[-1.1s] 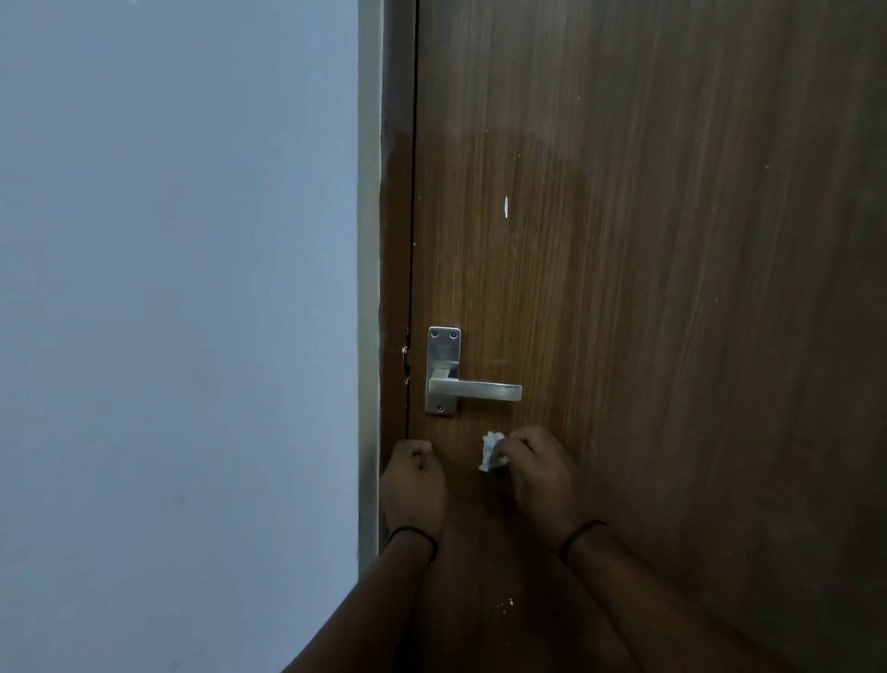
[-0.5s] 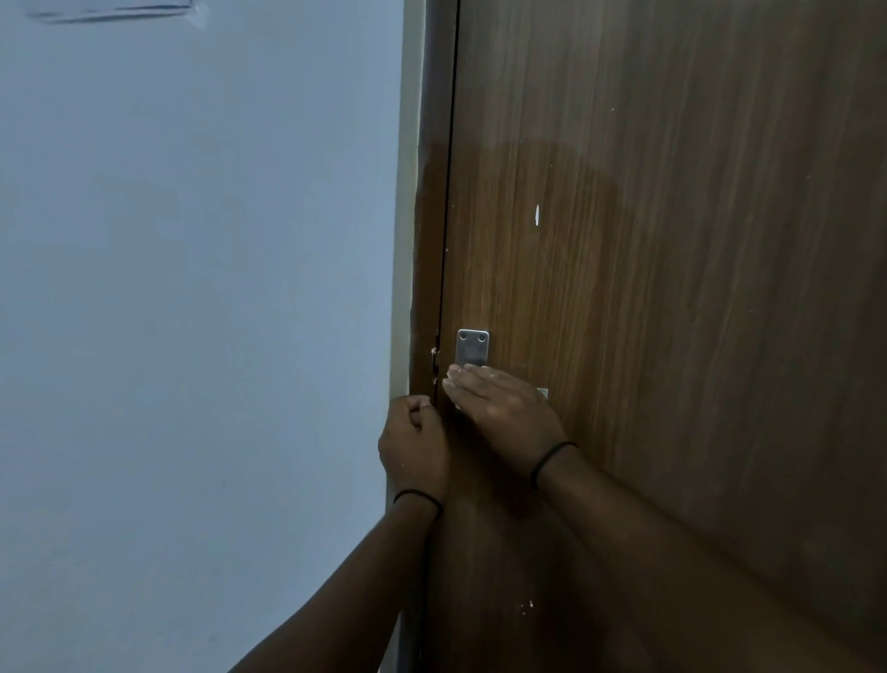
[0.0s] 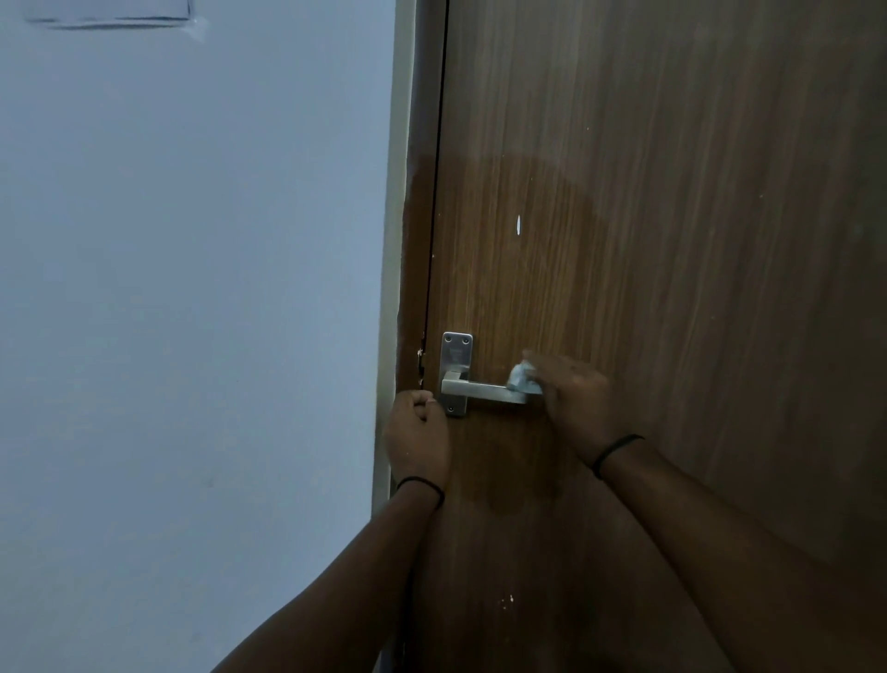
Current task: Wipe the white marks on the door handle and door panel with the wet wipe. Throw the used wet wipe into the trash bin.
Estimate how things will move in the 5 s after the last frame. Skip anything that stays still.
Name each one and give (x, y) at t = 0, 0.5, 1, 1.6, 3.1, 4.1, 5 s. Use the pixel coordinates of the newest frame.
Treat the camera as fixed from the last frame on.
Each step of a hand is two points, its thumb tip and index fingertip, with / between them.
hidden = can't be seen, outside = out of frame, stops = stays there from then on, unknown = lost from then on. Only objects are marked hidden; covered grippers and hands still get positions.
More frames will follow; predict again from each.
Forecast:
crumpled white wet wipe: (523, 377) (441, 361) (505, 366) (474, 381) (484, 417) (654, 245) outside
left hand: (423, 400)/(431, 396) (412, 363)/(426, 356) (429, 391)/(438, 394) (438, 391)/(441, 376) (478, 435)/(487, 443) (636, 247)/(634, 238) outside
right hand: (534, 382)/(525, 357) (448, 352)/(438, 354) (506, 375)/(507, 369) (466, 401)/(475, 393) (495, 421)/(497, 431) (658, 257)/(658, 233) outside

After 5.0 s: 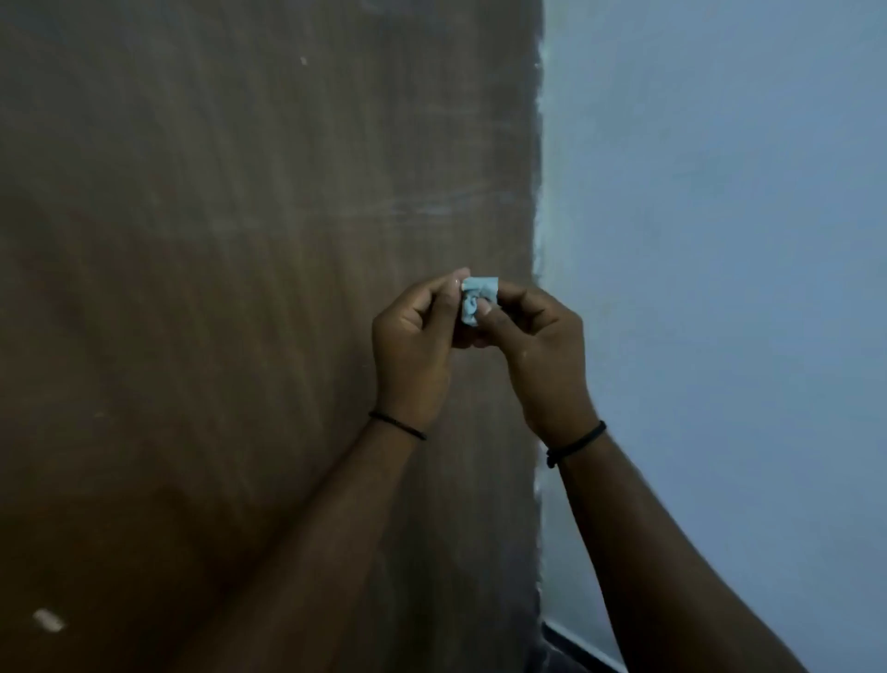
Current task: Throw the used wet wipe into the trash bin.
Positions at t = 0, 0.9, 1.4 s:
crumpled white wet wipe: (478, 298) (777, 615) outside
left hand: (454, 288)/(469, 277) (754, 598)/(760, 593) outside
right hand: (483, 303)/(476, 285) (775, 619)/(774, 596) outside

